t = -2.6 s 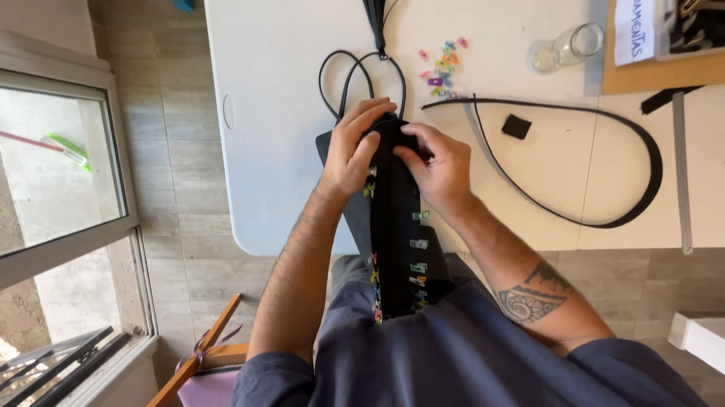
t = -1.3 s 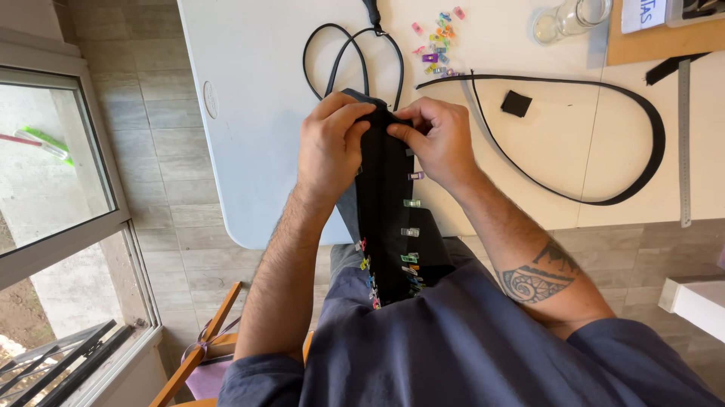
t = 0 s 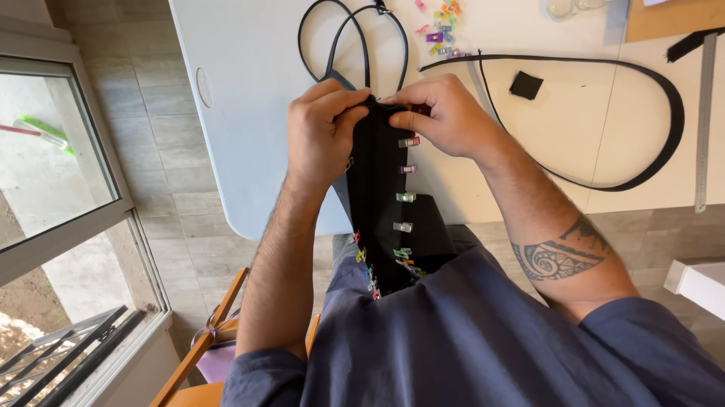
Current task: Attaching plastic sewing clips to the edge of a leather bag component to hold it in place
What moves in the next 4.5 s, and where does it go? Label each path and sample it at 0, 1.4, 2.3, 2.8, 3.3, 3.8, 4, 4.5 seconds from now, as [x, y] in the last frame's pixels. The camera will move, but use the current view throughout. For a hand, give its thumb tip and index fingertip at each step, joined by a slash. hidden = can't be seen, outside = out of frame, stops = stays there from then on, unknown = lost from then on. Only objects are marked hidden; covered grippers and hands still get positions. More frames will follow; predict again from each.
black leather bag: [381, 192] [378, 194] [376, 176] [374, 183] [368, 189] [372, 186] [367, 186] [364, 178]
blue sewing clip: hidden hidden hidden [405, 72] [376, 103] [378, 105] [376, 114] [375, 114]
left hand: [359, 104]/[368, 93] [368, 98]/[370, 96] [367, 98]/[366, 94] [369, 98]/[370, 93] [376, 99]/[369, 100] [358, 105]/[362, 89] [355, 114]/[359, 100] [345, 119]/[349, 92]
right hand: [389, 120]/[382, 107] [379, 106]/[406, 118] [447, 34]/[455, 38] [410, 64]/[397, 63] [380, 92]/[383, 107] outside outside outside

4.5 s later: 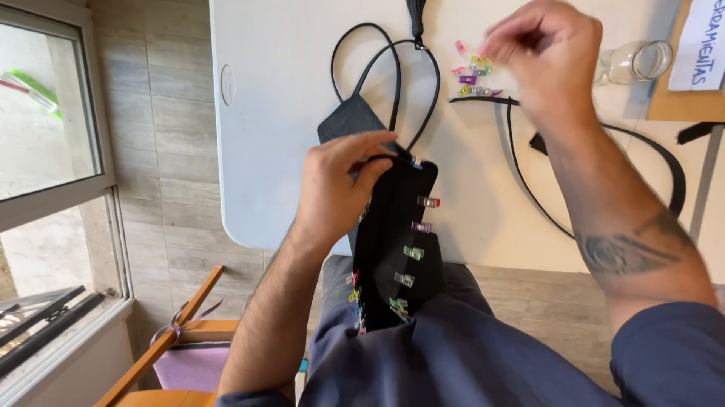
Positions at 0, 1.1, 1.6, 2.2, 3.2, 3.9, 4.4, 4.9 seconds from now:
black leather bag: [392, 226] [399, 231] [402, 230] [411, 223] [423, 239] [417, 263] [427, 219] [415, 204]
blue sewing clip: [416, 163] [417, 157] [421, 152] [425, 146] hidden hidden hidden hidden
pink sewing clip: [484, 51] [400, 155] [402, 149] [404, 142] hidden hidden hidden hidden
left hand: [382, 161]/[393, 136] [383, 155]/[390, 152] [385, 149]/[389, 148] [401, 139]/[410, 117] [410, 135]/[429, 120] [402, 179]/[409, 177] [392, 163]/[403, 163] [388, 158]/[406, 154]
right hand: [477, 38]/[489, 42] [505, 95]/[502, 103] [392, 151]/[405, 146] [428, 148]/[429, 140] [421, 153]/[424, 160] [399, 198]/[402, 186] [489, 93]/[484, 96] [496, 102]/[493, 95]

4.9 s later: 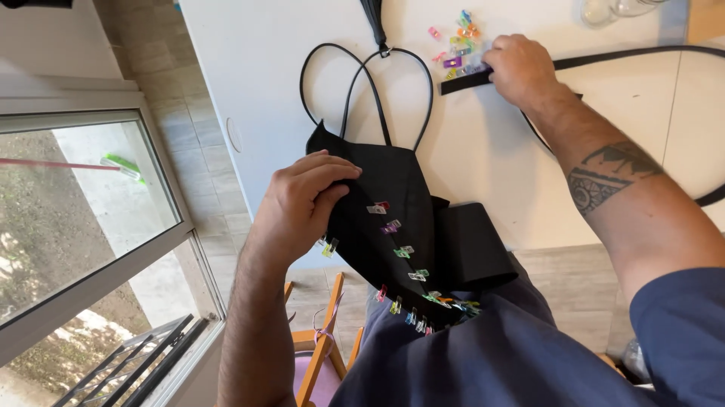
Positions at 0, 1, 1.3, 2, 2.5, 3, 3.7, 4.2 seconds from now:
black leather bag: [379, 220] [387, 214] [384, 230] [377, 240] stops
purple sewing clip: hidden hidden [389, 178] [370, 177] hidden hidden hidden hidden
left hand: [343, 183]/[358, 175] [356, 179]/[362, 174] [363, 176]/[363, 173] [352, 179]/[345, 178] [330, 176]/[327, 178] [338, 177]/[340, 187] [344, 183]/[345, 172] [352, 180]/[345, 178]
right hand: [494, 74]/[490, 67] [481, 48]/[477, 46] [389, 174]/[409, 163] [348, 182]/[346, 170] [340, 177]/[337, 177] [361, 180]/[363, 177] [348, 179]/[351, 178] [358, 181]/[360, 177]

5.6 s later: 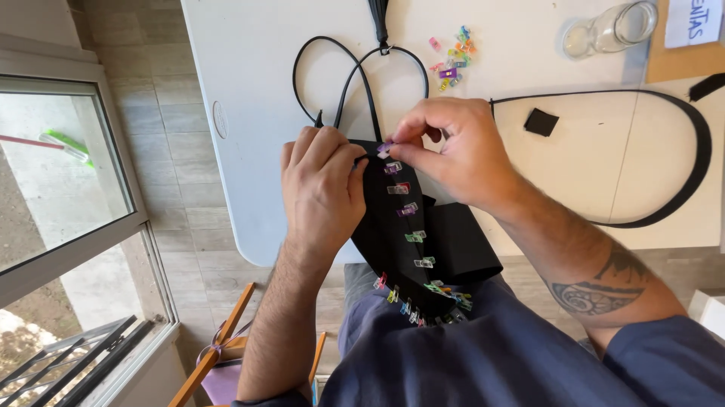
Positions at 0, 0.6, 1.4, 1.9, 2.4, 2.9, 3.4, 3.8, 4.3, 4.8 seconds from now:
black leather bag: [391, 224] [367, 233] [379, 216] [395, 231] [391, 216] [391, 212] [393, 207] [396, 208] [389, 207] [388, 211]
blue sewing clip: hidden [338, 167] hidden hidden hidden hidden hidden hidden hidden [456, 307]
pink sewing clip: hidden [322, 176] [475, 318] [474, 314] [472, 311] [471, 308] [466, 305] [463, 310] [447, 313] [441, 306]
purple sewing clip: [384, 149] [364, 162] hidden hidden hidden hidden hidden hidden hidden hidden
left hand: [365, 152]/[360, 160] [360, 231]/[330, 221] [400, 281]/[391, 297] [435, 308]/[424, 322] [453, 296]/[457, 295] [460, 298]/[453, 300] [446, 283]/[444, 289] [460, 297]/[458, 293] [440, 291]/[435, 294] [426, 288]/[426, 297]
right hand: [387, 150]/[394, 140] [366, 167]/[358, 156] [456, 319]/[478, 305] [471, 307]/[476, 298] [458, 301]/[464, 294] [469, 287]/[471, 298] [467, 281]/[469, 292] [463, 280]/[465, 299] [452, 284]/[462, 307] [448, 272]/[461, 290]

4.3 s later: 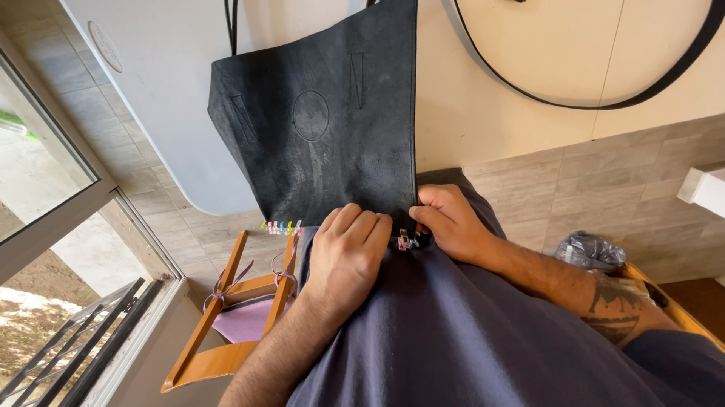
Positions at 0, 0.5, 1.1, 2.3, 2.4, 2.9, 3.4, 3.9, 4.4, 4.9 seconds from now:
black leather bag: [321, 127] [312, 130] [57, 170] [354, 81] [360, 76] [352, 89] [343, 143] [341, 147] [355, 122] [371, 125]
blue sewing clip: hidden [408, 233] [296, 191] hidden hidden hidden hidden hidden hidden hidden
pink sewing clip: [403, 240] [391, 234] [262, 218] hidden hidden hidden hidden hidden hidden hidden
left hand: [387, 218]/[386, 221] [367, 217]/[371, 227] [204, 243]/[194, 290] outside outside outside outside/[317, 0] outside/[316, 1] [348, 34]/[321, 33] [286, 38]/[305, 84]
right hand: [410, 206]/[424, 229] [398, 194]/[416, 211] [263, 287]/[280, 220] outside/[413, 11] outside outside/[384, 7] [378, 43]/[372, 46] [360, 44]/[362, 52] [332, 46]/[354, 46] [319, 68]/[349, 67]

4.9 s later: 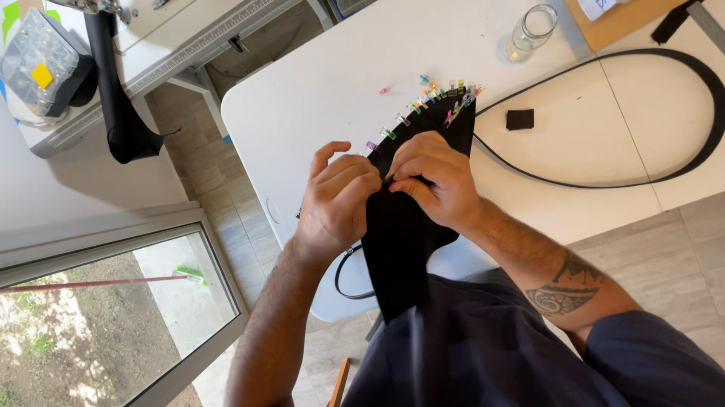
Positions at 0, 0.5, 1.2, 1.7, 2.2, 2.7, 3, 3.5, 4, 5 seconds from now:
black leather bag: [408, 203] [412, 202] [413, 187] [407, 173] [390, 178] [390, 179] [388, 201] [397, 187] [381, 186] [377, 197]
orange sewing clip: hidden hidden hidden hidden hidden hidden [394, 191] [382, 211] [363, 225] [365, 232]
orange sewing clip: hidden hidden hidden hidden hidden hidden hidden hidden [447, 92] [377, 166]
left hand: [367, 175]/[376, 192] [375, 180]/[387, 180] [397, 208]/[395, 207] [375, 224]/[370, 225] [366, 215]/[367, 221] [371, 214]/[368, 218] [377, 216]/[375, 223] [374, 218]/[369, 221] [354, 230]/[352, 236] [359, 239]/[354, 243]
right hand: [382, 185]/[395, 183] [391, 183]/[413, 178] [398, 211]/[411, 194] [437, 105]/[433, 90] [435, 92]/[438, 90] [447, 55]/[441, 52] [392, 191]/[404, 193] [457, 27]/[448, 33] [442, 101]/[444, 93] [420, 78]/[407, 63]

